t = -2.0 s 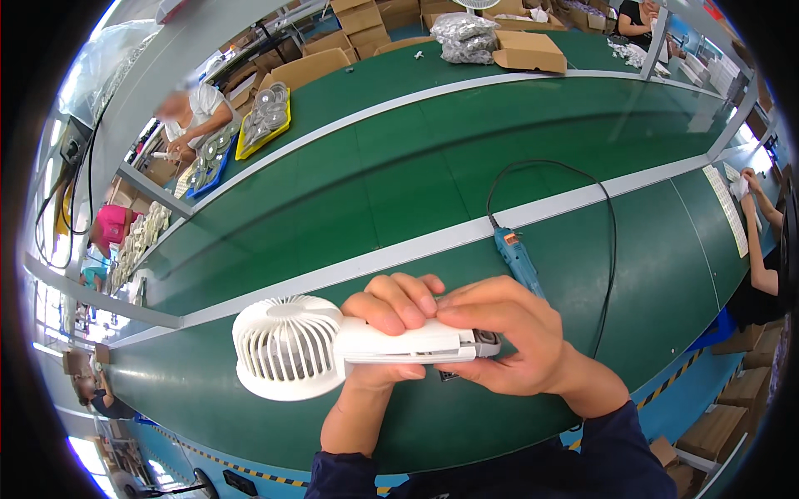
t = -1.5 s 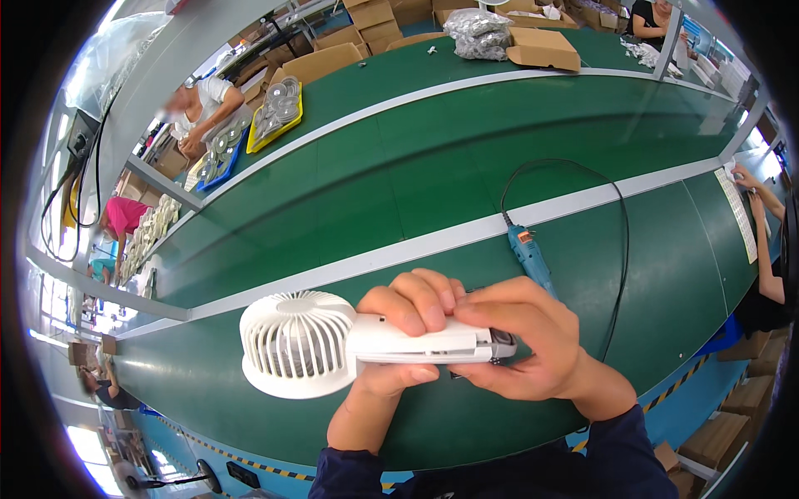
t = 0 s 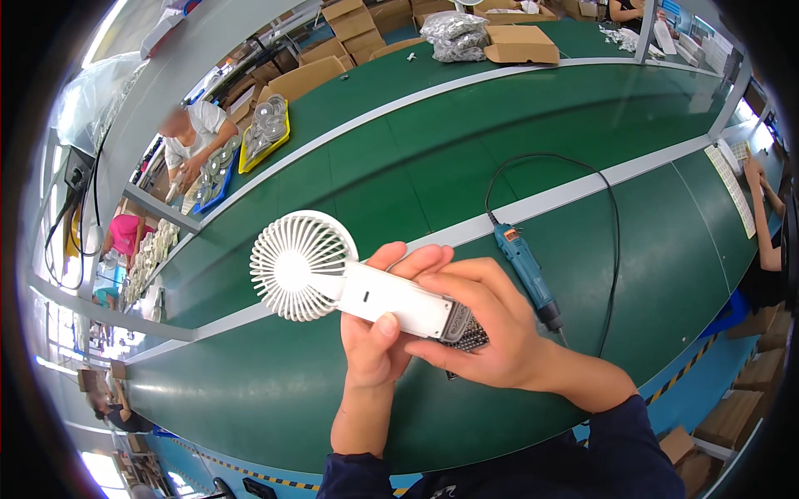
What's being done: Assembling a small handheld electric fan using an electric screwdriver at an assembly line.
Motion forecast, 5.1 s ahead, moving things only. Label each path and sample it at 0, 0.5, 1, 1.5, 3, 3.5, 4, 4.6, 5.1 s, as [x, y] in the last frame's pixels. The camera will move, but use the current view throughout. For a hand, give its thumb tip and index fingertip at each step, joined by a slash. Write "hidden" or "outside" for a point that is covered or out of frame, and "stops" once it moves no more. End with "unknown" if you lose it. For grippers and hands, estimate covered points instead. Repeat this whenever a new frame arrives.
white handheld fan: [352, 286] [409, 352] [441, 434] [431, 438] [406, 403] [402, 404] stops
left hand: [395, 321]/[396, 242] [434, 386]/[430, 345] [453, 472]/[456, 424] [448, 467]/[454, 425] [424, 434]/[418, 405] [400, 396]/[419, 404] stops
right hand: [418, 341]/[430, 280] [442, 410]/[428, 373] [456, 475]/[455, 446] [455, 475]/[449, 428] [449, 451]/[467, 448] [453, 434]/[463, 444] [449, 442]/[465, 438] stops

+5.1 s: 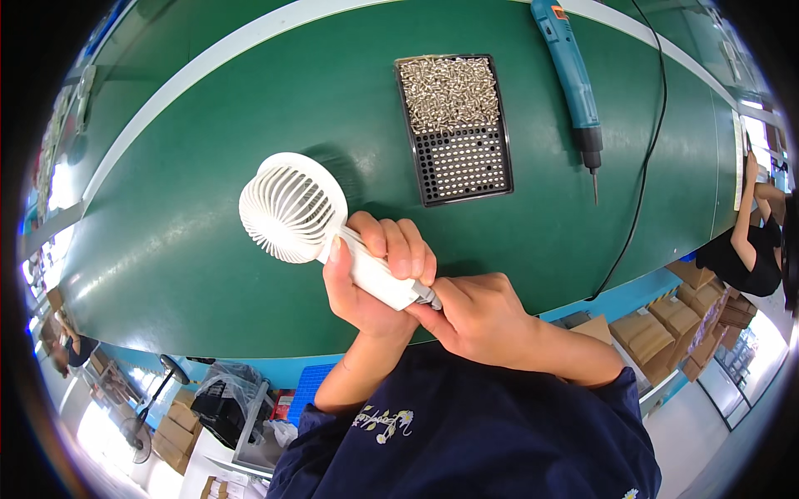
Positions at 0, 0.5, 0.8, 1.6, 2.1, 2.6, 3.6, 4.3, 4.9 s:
white handheld fan: [335, 240] [343, 228] [363, 226] [382, 229] [358, 239] [352, 241] [343, 233] stops
left hand: [329, 240]/[374, 250] [346, 223]/[395, 238] [369, 223]/[410, 231] [417, 295]/[404, 238] [396, 303]/[384, 241] [385, 311]/[378, 246] [367, 301]/[371, 252] [362, 293]/[366, 247] [358, 284]/[351, 242]
right hand: [411, 309]/[438, 300] [408, 323]/[425, 227] [413, 306]/[414, 224] [423, 313]/[408, 250] [406, 322]/[402, 253] [395, 328]/[394, 251] [392, 312]/[391, 248] [396, 305]/[401, 265] [395, 307]/[401, 265]

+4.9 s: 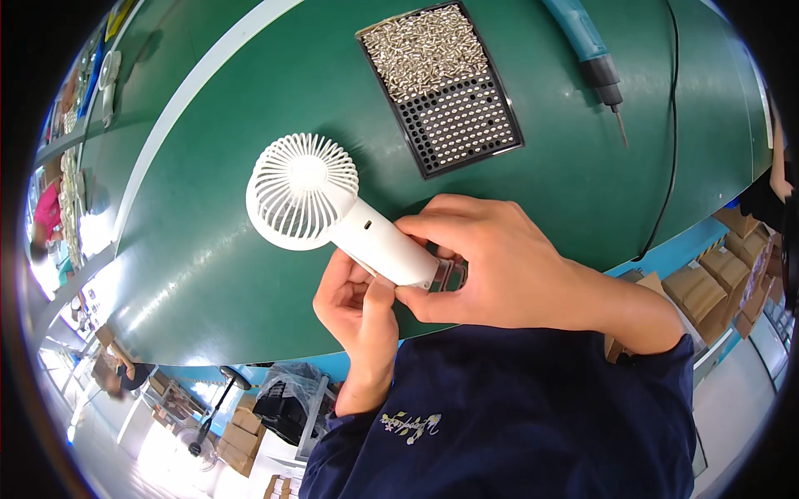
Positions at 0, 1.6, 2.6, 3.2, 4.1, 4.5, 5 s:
white handheld fan: [348, 222] [380, 222] [342, 207] [381, 190] [355, 351] [350, 361] [346, 315]
left hand: [379, 272]/[368, 229] [422, 278]/[411, 210] [385, 219]/[390, 181] [441, 238]/[425, 166] [447, 371]/[391, 324] [441, 386]/[391, 340] [426, 350]/[373, 262]
right hand: [416, 292]/[418, 246] [446, 284]/[429, 220] [452, 252]/[457, 249] [472, 244]/[443, 230] [455, 339]/[436, 299] [451, 346]/[441, 313] [445, 327]/[437, 284]

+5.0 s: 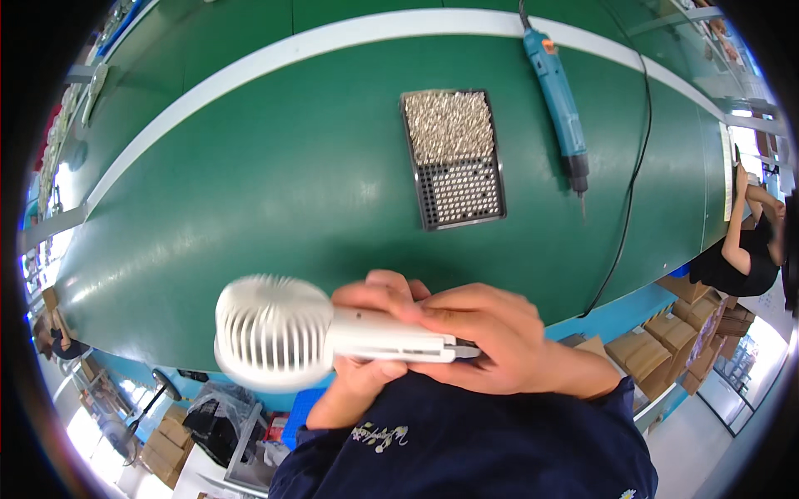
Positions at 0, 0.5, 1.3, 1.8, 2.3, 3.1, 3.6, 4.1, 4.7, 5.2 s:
white handheld fan: [340, 334] [364, 294] [327, 290] [320, 287] [324, 247] [303, 253] [289, 275] [273, 273] [313, 259] [324, 256]
left hand: [411, 371]/[374, 289] [415, 339]/[386, 261] [379, 343]/[358, 252] [363, 322]/[333, 257] [351, 283]/[264, 239] [329, 285]/[258, 240] [326, 315]/[246, 260] [316, 307]/[230, 256] [343, 313]/[344, 295] [331, 292]/[348, 283]
right hand: [422, 356]/[426, 315] [418, 345]/[402, 298] [392, 338]/[387, 292] [392, 333]/[378, 290] [391, 296]/[384, 260] [359, 309]/[378, 270] [389, 313]/[368, 269] [363, 302]/[370, 274] [411, 292]/[394, 256] [395, 296]/[413, 276]

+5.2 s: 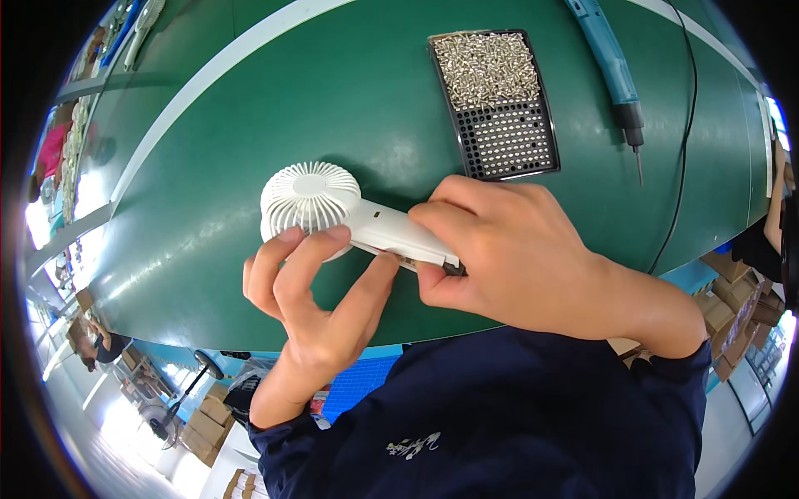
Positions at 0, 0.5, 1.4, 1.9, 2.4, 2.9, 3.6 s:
white handheld fan: [355, 222] [346, 223] [344, 224] [339, 242] [342, 186] [632, 120] [595, 112]
left hand: [365, 261]/[382, 250] [370, 257]/[376, 259] [373, 260]/[366, 261] [365, 303]/[339, 248] [378, 222]/[351, 171] unknown
right hand: [436, 263]/[454, 240] [438, 267]/[429, 230] [418, 260]/[440, 240] [409, 285]/[422, 255] [401, 240]/[402, 191] [624, 193]/[638, 164] [600, 178]/[605, 152]

